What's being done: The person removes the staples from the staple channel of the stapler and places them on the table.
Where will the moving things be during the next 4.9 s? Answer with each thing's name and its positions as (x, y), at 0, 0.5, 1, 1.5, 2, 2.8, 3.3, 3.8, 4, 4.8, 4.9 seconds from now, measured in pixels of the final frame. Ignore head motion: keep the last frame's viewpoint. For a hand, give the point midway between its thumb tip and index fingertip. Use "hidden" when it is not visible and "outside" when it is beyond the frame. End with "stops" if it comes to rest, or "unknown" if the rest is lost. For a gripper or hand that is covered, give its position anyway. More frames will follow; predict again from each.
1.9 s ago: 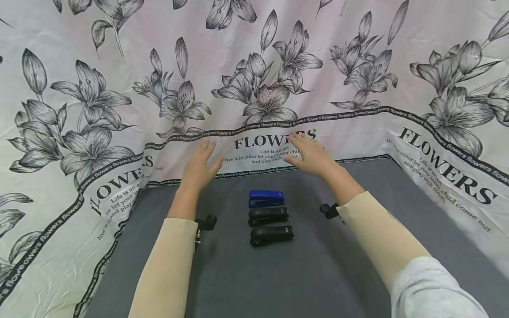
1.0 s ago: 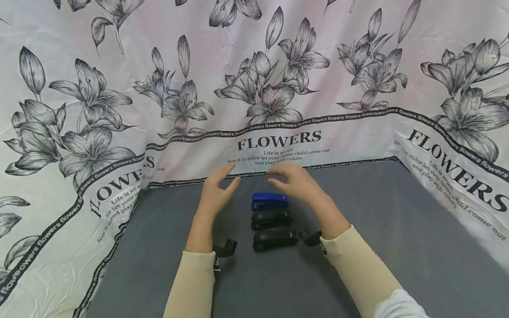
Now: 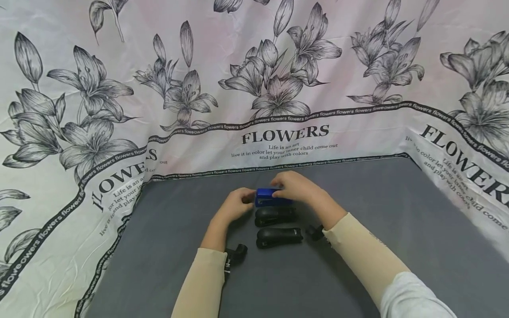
blue stapler: (271, 197) (262, 194) (261, 195) (271, 200) (278, 198) (283, 198) stops
right hand: (275, 190) (265, 195) (265, 196) (265, 192) (273, 183) (293, 176) (304, 176) (312, 179) (314, 180) stops

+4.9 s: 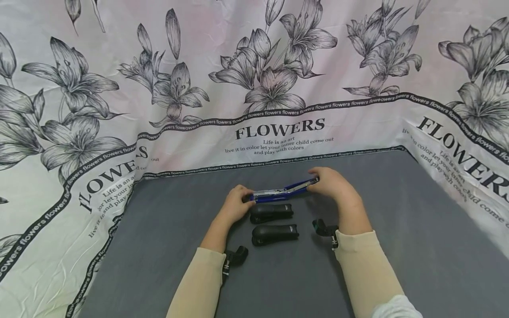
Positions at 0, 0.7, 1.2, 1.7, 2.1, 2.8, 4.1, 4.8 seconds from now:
silver strip of staples: hidden hidden hidden (268, 192) (265, 192) (265, 192) (288, 176) (308, 168)
right hand: (311, 178) (282, 182) (279, 195) (278, 192) (274, 189) (274, 188) (295, 173) (317, 166)

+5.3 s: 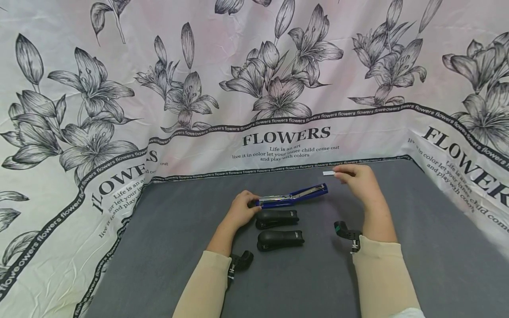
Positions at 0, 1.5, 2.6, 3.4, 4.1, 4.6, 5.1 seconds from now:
blue stapler: (288, 200) (288, 199) (288, 200) (282, 202) (270, 205) stops
silver strip of staples: (328, 173) (337, 195) stops
right hand: (337, 171) (344, 193) (317, 172) (276, 186) (272, 199) stops

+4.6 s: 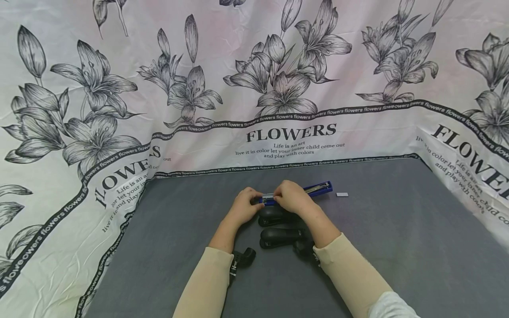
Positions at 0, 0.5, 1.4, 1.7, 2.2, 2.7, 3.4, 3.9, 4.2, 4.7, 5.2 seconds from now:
blue stapler: (273, 201) (274, 202) (275, 202) (280, 200) (288, 198) stops
silver strip of staples: (268, 195) (267, 195) (268, 193) (272, 188) (292, 183) (312, 177) (342, 175) (356, 183) (361, 188) (360, 193) (361, 194)
right hand: (278, 197) (275, 194) (274, 190) (280, 186) (299, 181) (320, 174) (350, 174) (364, 180) (368, 185) (369, 190) (369, 190)

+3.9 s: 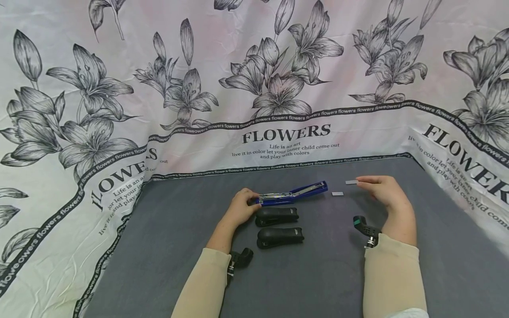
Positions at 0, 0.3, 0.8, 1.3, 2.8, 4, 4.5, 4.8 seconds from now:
blue stapler: (288, 197) (289, 197) (290, 197) (288, 197) (285, 199) (288, 196) (308, 195) (308, 195)
black stapler: (277, 216) (277, 216) (277, 216) (277, 216) (277, 216) (277, 216) (265, 218) (268, 217)
silver strip of staples: (351, 182) (355, 187) (355, 192) (355, 193) hidden (357, 193) stops
left hand: (264, 200) (264, 199) (264, 199) (264, 199) (264, 199) (266, 199) (261, 205) (266, 221)
right hand: (358, 179) (362, 184) (363, 189) (363, 189) (311, 175) (264, 213) stops

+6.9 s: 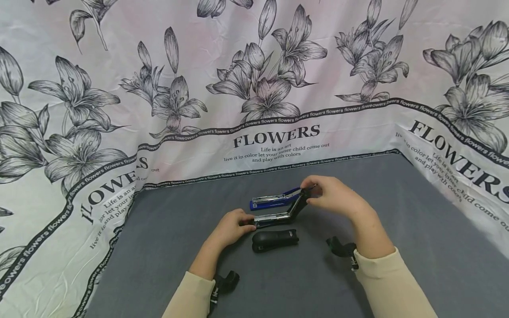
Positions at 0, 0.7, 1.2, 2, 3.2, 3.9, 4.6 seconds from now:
black stapler: (284, 217) (286, 216) (286, 216) (282, 218) (273, 221) stops
right hand: (307, 194) (323, 200) (316, 192) (284, 198) (279, 218) (276, 214) (275, 211)

